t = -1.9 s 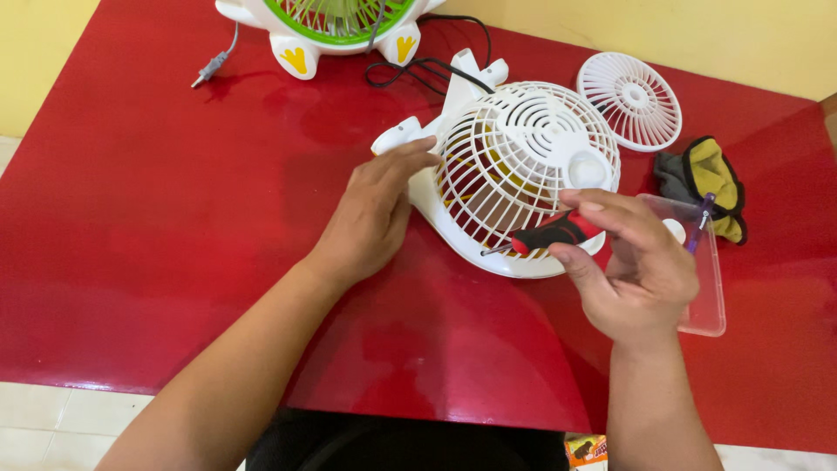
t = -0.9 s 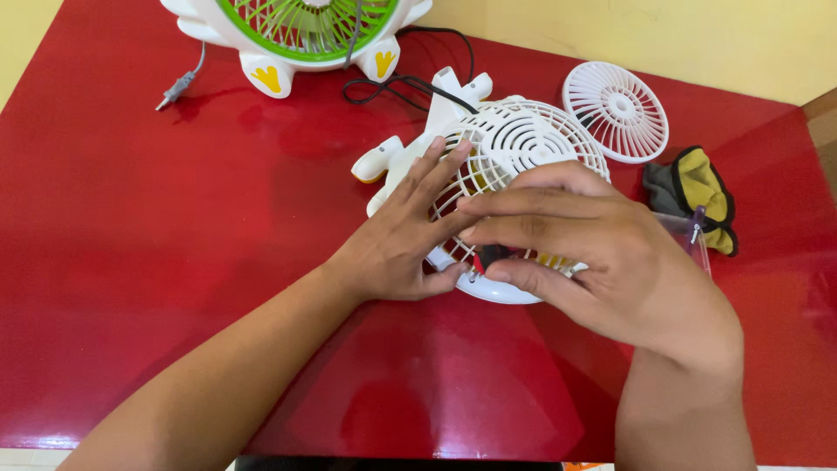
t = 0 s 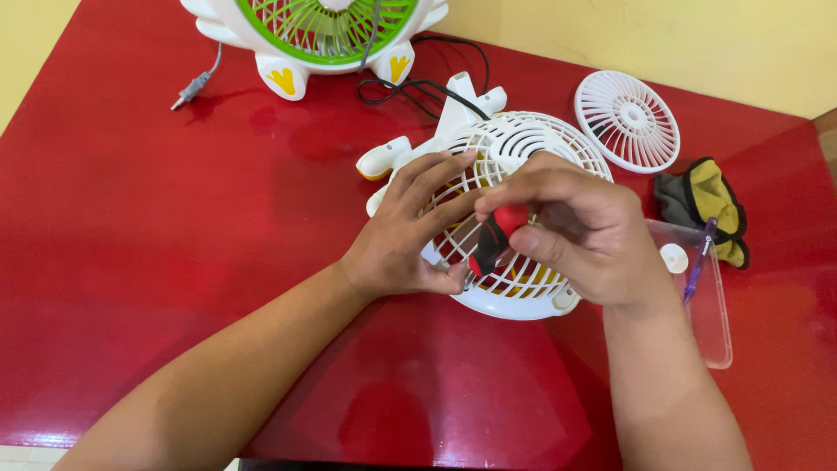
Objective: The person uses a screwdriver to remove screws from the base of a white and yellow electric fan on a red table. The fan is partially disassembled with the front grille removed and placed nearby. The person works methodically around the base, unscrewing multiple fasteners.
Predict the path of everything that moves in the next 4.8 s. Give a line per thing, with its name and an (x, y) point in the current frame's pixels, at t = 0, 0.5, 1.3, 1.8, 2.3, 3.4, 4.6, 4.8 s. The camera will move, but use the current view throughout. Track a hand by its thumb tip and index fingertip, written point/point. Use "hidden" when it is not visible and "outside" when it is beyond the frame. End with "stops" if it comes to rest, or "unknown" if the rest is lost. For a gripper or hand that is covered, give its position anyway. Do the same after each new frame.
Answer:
red and black screwdriver: (493, 239) (496, 243) (504, 254) (497, 259) stops
white and yellow electric fan: (504, 207) (503, 211) (507, 216) (506, 224) stops
right hand: (515, 238)/(497, 197) (533, 242)/(515, 216) (539, 243)/(520, 212) (520, 257)/(499, 210) (525, 242)/(508, 217) (498, 263)/(503, 221) (509, 263)/(505, 222) (511, 254)/(504, 218)

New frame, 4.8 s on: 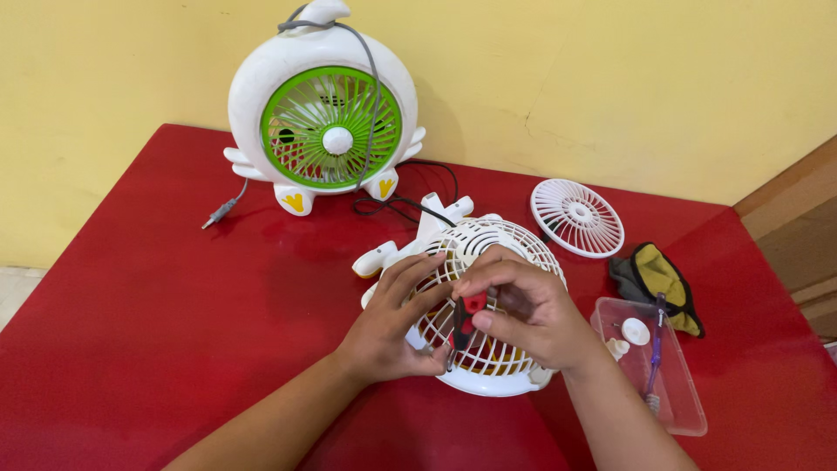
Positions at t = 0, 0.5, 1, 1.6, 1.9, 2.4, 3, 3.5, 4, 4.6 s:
red and black screwdriver: (464, 322) (467, 320) (463, 321) (461, 319) (462, 318) (519, 290) (624, 265) (616, 297) (554, 313) (545, 257)
white and yellow electric fan: (476, 300) (477, 299) (476, 298) (479, 298) (480, 296) (475, 291) (485, 280) (480, 271) (470, 286) (458, 266)
left hand: (443, 348)/(454, 285) (445, 351)/(455, 285) (444, 350)/(457, 285) (445, 351)/(454, 288) (447, 349)/(455, 285) (456, 347)/(460, 278) (464, 339)/(468, 270) (380, 270)/(388, 246) (373, 273)/(392, 256) (397, 370)/(395, 297)
right hand: (476, 321)/(467, 292) (481, 321)/(468, 288) (476, 334)/(468, 295) (483, 311)/(459, 291) (474, 320)/(454, 293) (536, 294)/(534, 247) (621, 275)/(638, 242) (625, 276)/(630, 252) (514, 326)/(521, 280) (526, 255)/(513, 217)

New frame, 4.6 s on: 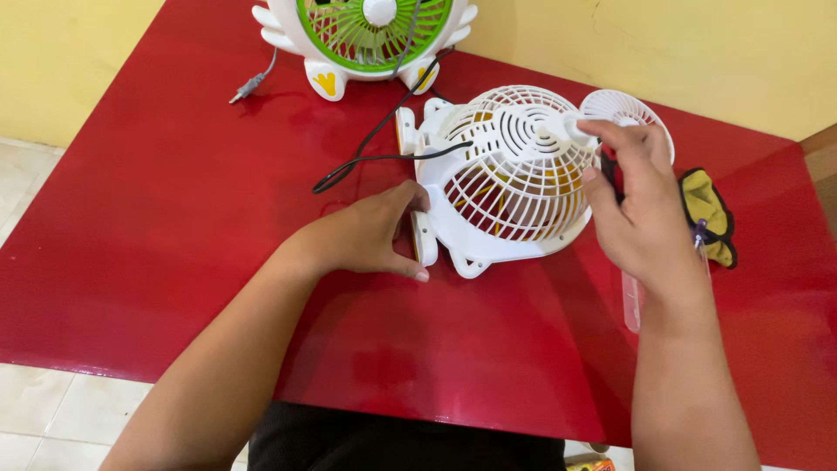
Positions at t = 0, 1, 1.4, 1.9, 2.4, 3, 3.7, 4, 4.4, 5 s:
red and black screwdriver: (609, 173) (480, 155) (603, 138) (590, 186) (567, 234) (548, 237) (537, 238) (528, 240) (537, 238) (552, 234)
white and yellow electric fan: (505, 177) (506, 168) (512, 175) (515, 170) (522, 172) (523, 166) stops
left hand: (423, 279)/(428, 207) (439, 279)/(424, 219) (443, 277)/(422, 217) (480, 288)/(452, 225) (477, 282)/(462, 225) (474, 282)/(452, 215) (489, 285)/(487, 236) (480, 278)/(487, 235) (477, 278)/(468, 190) (461, 262)/(442, 186)
right hand: (586, 171)/(583, 122) (463, 170)/(498, 126) (565, 147)/(594, 111) (552, 188)/(572, 163) (545, 235)/(568, 239) (533, 232)/(550, 240) (519, 228)/(532, 236) (509, 231)/(524, 238) (517, 225)/(531, 234) (535, 217)/(547, 228)

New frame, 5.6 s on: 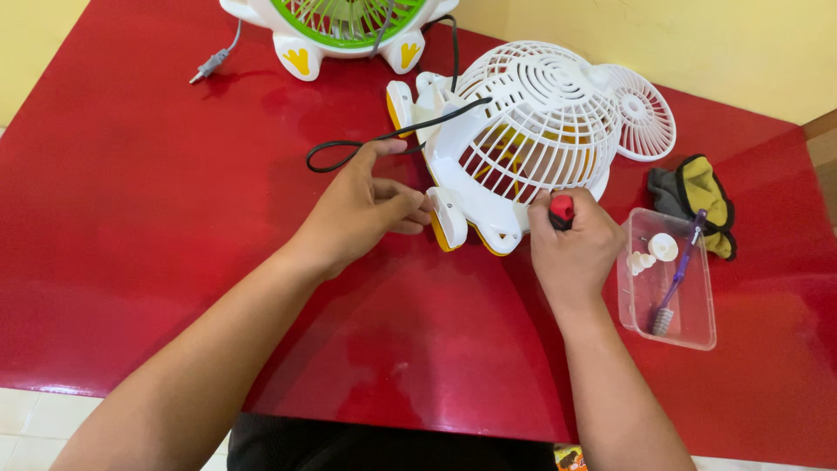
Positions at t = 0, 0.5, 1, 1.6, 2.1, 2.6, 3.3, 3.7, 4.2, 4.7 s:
red and black screwdriver: (561, 213) (559, 214) (577, 212) (501, 145) (489, 151) (463, 155) (460, 155) (478, 165) stops
white and yellow electric fan: (518, 141) (519, 143) (512, 147) (499, 144) (505, 146) (510, 145) (514, 145) (515, 149) stops
left hand: (417, 194)/(400, 146) (431, 203)/(418, 172) (437, 211)/(421, 174) (447, 254)/(426, 183) (448, 257)/(428, 186) stops
right hand: (544, 194)/(555, 209) (541, 196)/(554, 211) (544, 192)/(558, 209) (501, 112)/(523, 97) (483, 118)/(508, 104) (465, 160)/(473, 98) (504, 129)/(481, 120) (524, 118)/(487, 134) (519, 136)/(473, 138) (531, 124)/(471, 143)

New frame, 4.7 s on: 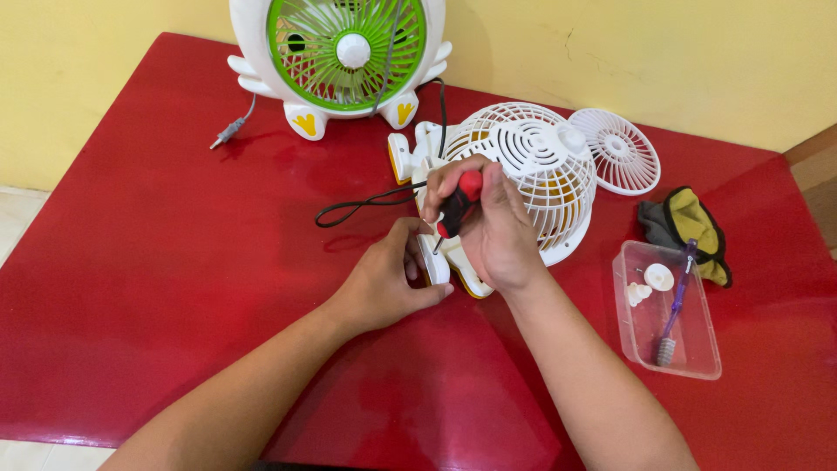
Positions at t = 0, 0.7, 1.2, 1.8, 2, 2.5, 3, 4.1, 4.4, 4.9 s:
right hand: (501, 177)/(454, 193) (493, 180)/(452, 185) (478, 184)/(443, 186) (474, 187)/(449, 185) (494, 169)/(443, 193) (499, 183)/(451, 189) (489, 188)/(455, 191) (500, 171)/(461, 177) (452, 186)/(451, 184) (447, 181)/(455, 178)

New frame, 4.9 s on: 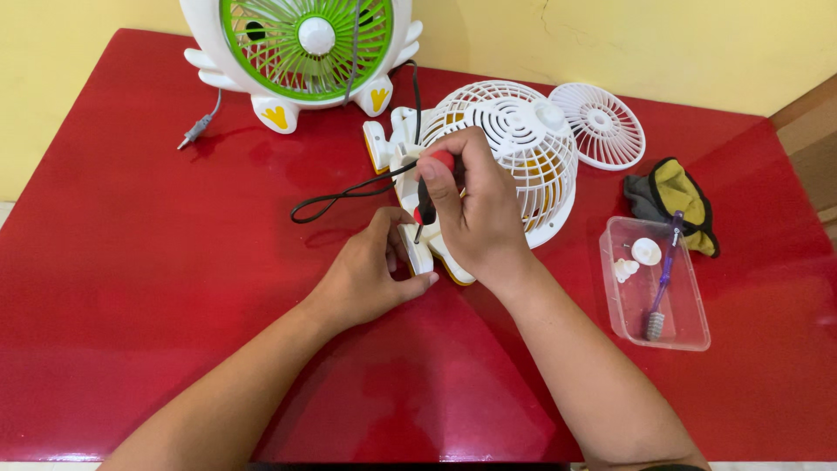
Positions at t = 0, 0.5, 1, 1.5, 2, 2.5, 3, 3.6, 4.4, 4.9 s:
red and black screwdriver: (429, 194) (427, 194) (426, 193) (421, 197) (424, 196) (423, 196) (430, 178) (422, 172) (427, 164) (436, 163)
left hand: (431, 282)/(408, 225) (464, 302)/(458, 265) (504, 390)/(520, 354) (414, 287)/(376, 257) (421, 292)/(402, 228) (421, 287)/(397, 229) (428, 283)/(397, 222) (426, 277)/(397, 215) (432, 278)/(396, 220) (431, 274)/(399, 211)
right hand: (422, 166)/(433, 162) (412, 169)/(427, 161) (411, 165)/(426, 161) (399, 189)/(426, 169) (417, 200)/(414, 154) (410, 211)/(413, 160) (420, 188)/(430, 114) (417, 194)/(421, 124) (424, 176)/(438, 107) (424, 166)/(436, 111)

